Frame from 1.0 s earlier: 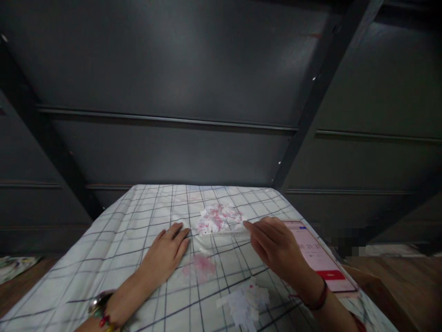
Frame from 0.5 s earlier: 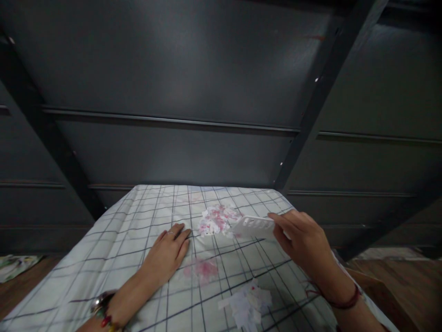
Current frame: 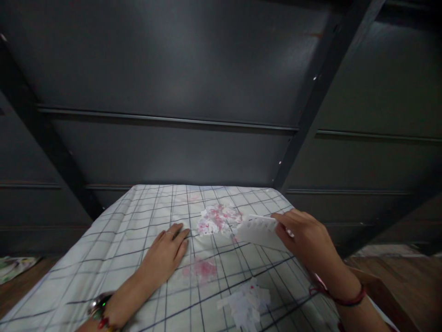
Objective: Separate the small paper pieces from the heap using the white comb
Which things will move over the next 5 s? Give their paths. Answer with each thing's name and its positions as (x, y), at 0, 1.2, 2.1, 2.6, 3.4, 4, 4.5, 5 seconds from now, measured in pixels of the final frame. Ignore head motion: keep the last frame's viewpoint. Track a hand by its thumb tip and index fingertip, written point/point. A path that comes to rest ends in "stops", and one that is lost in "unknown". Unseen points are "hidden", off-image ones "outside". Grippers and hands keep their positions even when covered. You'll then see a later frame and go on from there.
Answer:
white plastic comb: (258, 231) (243, 236) (256, 239) (250, 226) (253, 226) (249, 233) (248, 232) (244, 237)
right hand: (281, 222)/(273, 223) (267, 229)/(257, 225) (278, 231)/(265, 228) (272, 225)/(261, 218) (286, 227)/(264, 220) (283, 228)/(264, 227) (279, 228)/(261, 227) (276, 229)/(259, 229)

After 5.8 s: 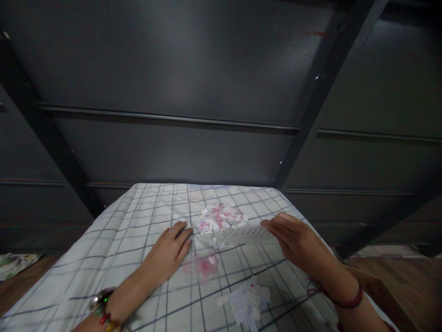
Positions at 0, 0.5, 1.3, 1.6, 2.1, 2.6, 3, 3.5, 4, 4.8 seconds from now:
white plastic comb: (247, 235) (250, 232) (259, 237) (257, 235) (253, 240) (244, 241) (247, 233) (250, 235) (258, 237) (251, 225)
small clump of white paper pieces: (217, 243) (217, 242) (217, 242) (217, 242) (217, 242) (217, 242) (217, 241) (233, 249) (240, 264) (243, 277)
right hand: (277, 229)/(261, 228) (276, 226)/(263, 227) (280, 227)/(270, 230) (280, 227)/(270, 230) (279, 232)/(266, 230) (271, 233)/(257, 230) (271, 228)/(259, 224) (278, 228)/(260, 228) (280, 225)/(268, 230) (278, 224)/(260, 221)

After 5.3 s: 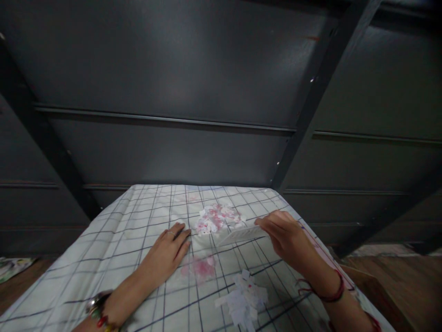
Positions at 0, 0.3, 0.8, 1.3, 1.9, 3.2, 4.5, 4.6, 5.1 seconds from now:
white plastic comb: (242, 234) (244, 234) (241, 238) (264, 221) (264, 226) (273, 227) (253, 226) (250, 230) (256, 222)
left hand: (188, 241)/(192, 233) (188, 242)/(191, 233) (188, 242)/(190, 233) (187, 242)/(191, 232) (191, 243)/(197, 233) stops
right hand: (270, 225)/(256, 225) (270, 224)/(257, 227) (267, 228)/(255, 231) (286, 218)/(274, 216) (288, 220)/(275, 220) (295, 218)/(287, 225) (282, 223)/(265, 221) (280, 224)/(263, 221) (281, 221)/(266, 219)

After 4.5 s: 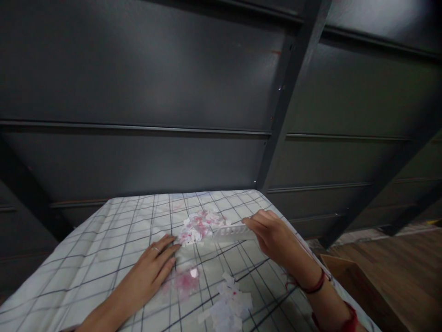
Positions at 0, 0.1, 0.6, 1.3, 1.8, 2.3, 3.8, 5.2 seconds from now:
white plastic comb: (232, 232) (229, 238) (235, 229) (238, 232) (241, 231) (232, 234) (245, 239) (209, 242)
left hand: (173, 261)/(181, 246) (174, 260)/(182, 246) (173, 260)/(181, 246) (173, 260)/(181, 247) (172, 260)/(181, 246) (173, 260)/(181, 246) (173, 260)/(180, 245) (164, 255)/(171, 244)
right hand: (258, 227)/(243, 227) (256, 228)/(241, 227) (258, 224)/(244, 224) (257, 224)/(249, 227) (262, 224)/(251, 226) (256, 227)/(244, 228) (264, 225)/(255, 232) (241, 241)/(222, 239)

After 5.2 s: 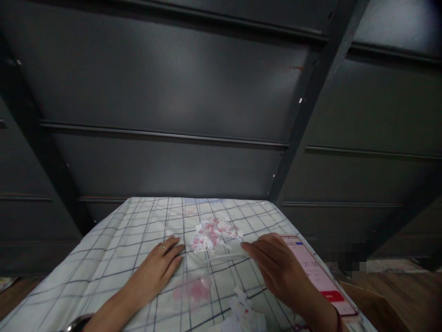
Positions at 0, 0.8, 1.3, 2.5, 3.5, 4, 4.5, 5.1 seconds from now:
white plastic comb: (228, 252) (234, 264) (236, 266) (252, 244) (253, 259) (252, 241) (255, 235) (250, 238)
left hand: (180, 258)/(186, 248) (180, 259)/(186, 249) (181, 259)/(187, 249) (191, 274)/(204, 259) stops
right hand: (261, 255)/(242, 250) (265, 255)/(250, 251) (267, 255)/(252, 250) (276, 237)/(266, 237) (275, 244)/(266, 247) (273, 236)/(264, 236) (275, 233)/(264, 230) (273, 236)/(263, 237)

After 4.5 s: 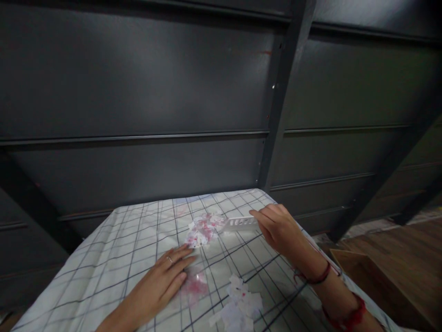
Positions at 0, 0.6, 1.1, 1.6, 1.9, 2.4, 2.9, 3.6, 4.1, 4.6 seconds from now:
white plastic comb: (241, 224) (237, 227) (238, 231) (241, 224) (242, 223) (244, 227) (239, 230) (243, 235) (243, 237) (237, 231)

